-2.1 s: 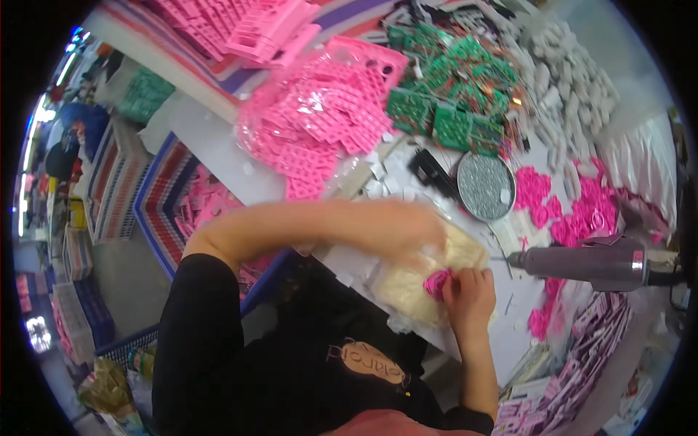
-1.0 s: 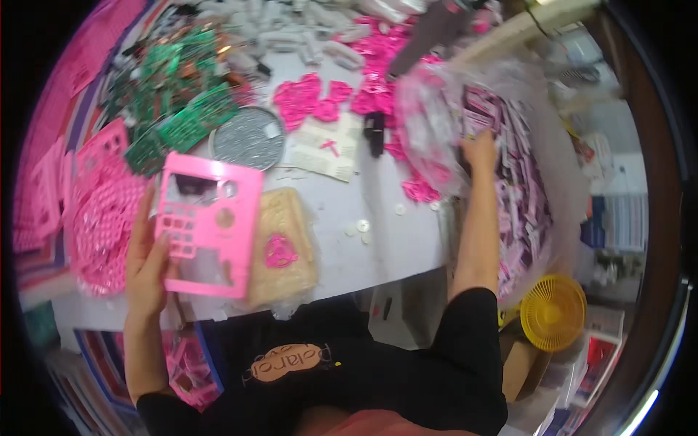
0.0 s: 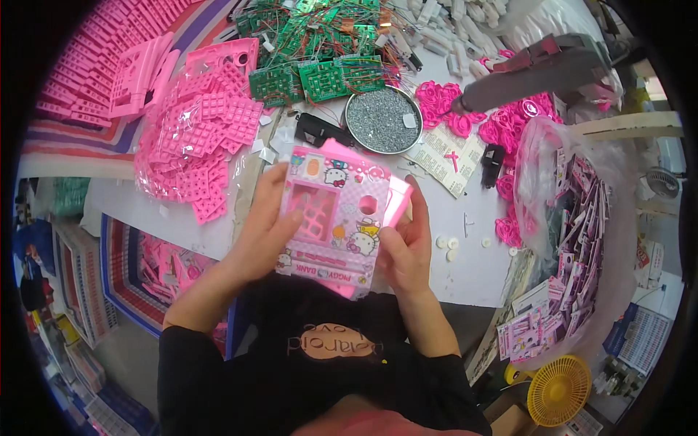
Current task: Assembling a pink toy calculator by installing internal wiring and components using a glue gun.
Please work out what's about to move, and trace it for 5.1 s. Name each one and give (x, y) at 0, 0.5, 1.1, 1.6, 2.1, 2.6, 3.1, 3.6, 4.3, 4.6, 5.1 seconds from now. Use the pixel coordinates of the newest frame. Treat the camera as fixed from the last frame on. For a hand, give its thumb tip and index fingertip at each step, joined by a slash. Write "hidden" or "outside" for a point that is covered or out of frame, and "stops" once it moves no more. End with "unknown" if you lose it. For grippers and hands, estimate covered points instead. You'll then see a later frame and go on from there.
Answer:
pink plastic toy front panel: (351, 216) (361, 225) (362, 223) (347, 222) (341, 208) (352, 190) (367, 199) (365, 223) stops
Hello Kitty printed face card: (334, 218) (337, 230) (337, 238) (334, 233) (335, 221) (342, 205) (358, 214) hidden hidden hidden hidden
left hand: (301, 214)/(296, 173) (329, 251)/(306, 154) (338, 268)/(298, 180) (317, 208)/(286, 152) (290, 171)/(294, 155) (284, 193)/(293, 212) (317, 177)/(324, 169) (308, 257)/(333, 243) (344, 275)/(360, 248) (344, 274)/(360, 250) (350, 276)/(361, 251)
right hand: (379, 226)/(404, 180) (396, 222)/(379, 197) (377, 234)/(369, 199) (365, 239)/(364, 182) (361, 264)/(361, 217) (367, 243)/(364, 214) (386, 247)/(380, 222) (401, 246)/(397, 206) (463, 242)/(466, 232) (443, 245)/(443, 232) (386, 232)/(388, 225)

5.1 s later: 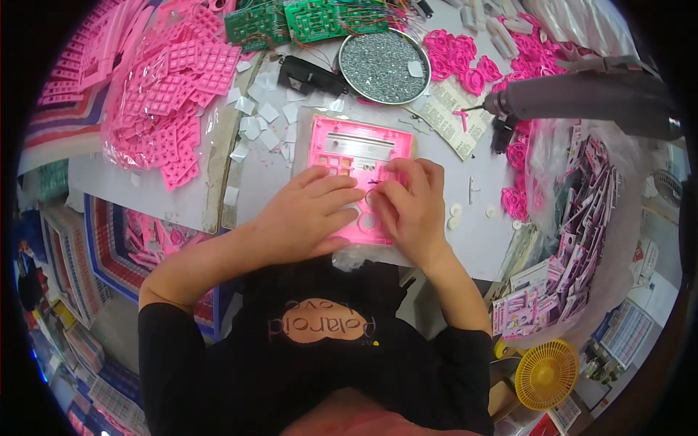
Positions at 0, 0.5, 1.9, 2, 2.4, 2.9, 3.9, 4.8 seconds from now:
grey electric screwdriver: (583, 100) (583, 100) (526, 263) (517, 269) (482, 228) (482, 195) (588, 172) (588, 24)
brown-backed circuit board with wires: hidden hidden hidden hidden hidden hidden outside (333, 159)
left hand: (339, 243)/(352, 215) (349, 196)/(357, 174) (369, 220)/(370, 210) (367, 217)/(368, 207) (360, 215)/(360, 208) (362, 218)/(367, 205) outside (313, 196)/(297, 130)
right hand: (381, 195)/(385, 186) (378, 193)/(384, 182) (427, 277)/(460, 216) (420, 272)/(454, 216) (384, 213)/(411, 182) (392, 210)/(410, 170) (531, 155)/(567, 125) (378, 145)/(356, 130)

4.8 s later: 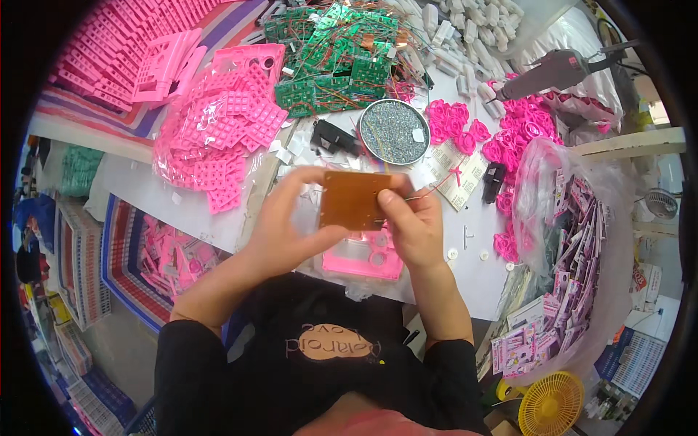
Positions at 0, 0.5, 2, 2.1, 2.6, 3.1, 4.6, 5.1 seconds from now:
brown-backed circuit board with wires: (354, 201) (332, 191) (347, 220) (349, 229) (366, 334) (311, 292) (271, 274) (348, 317)
pink keypad button sheet: hidden hidden hidden hidden hidden hidden (348, 218) (333, 212)
left hand: (337, 228)/(330, 177) (328, 202)/(340, 174) (340, 230)/(358, 219) (347, 239)/(361, 228) (341, 330)/(364, 323) (301, 300)/(299, 291) (267, 285)/(284, 266) (330, 326)/(336, 312)
right hand: (386, 192)/(371, 181) (409, 193)/(394, 187) (391, 229)/(385, 238) (405, 242)/(399, 251) (410, 358)/(405, 292) (336, 192)/(328, 180) (341, 268)/(346, 219) (374, 307)/(339, 259)

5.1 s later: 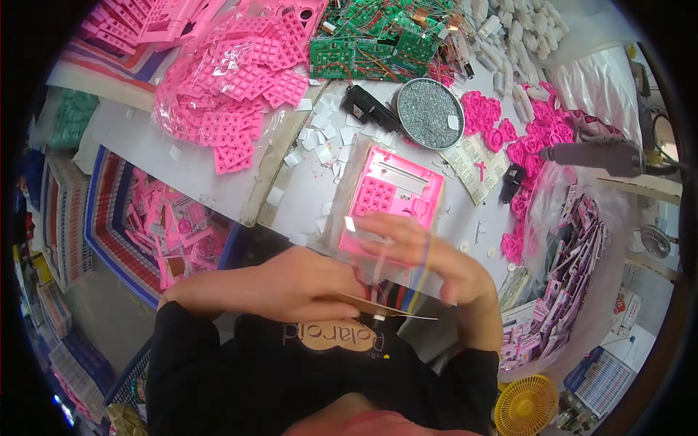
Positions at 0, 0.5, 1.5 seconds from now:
brown-backed circuit board with wires: (369, 306) (391, 209) (381, 198)
left hand: (349, 315)/(356, 300) (355, 267)/(367, 237) (355, 256)/(365, 218)
right hand: (403, 301)/(369, 244) (395, 207)/(389, 180) (383, 238)/(384, 205)

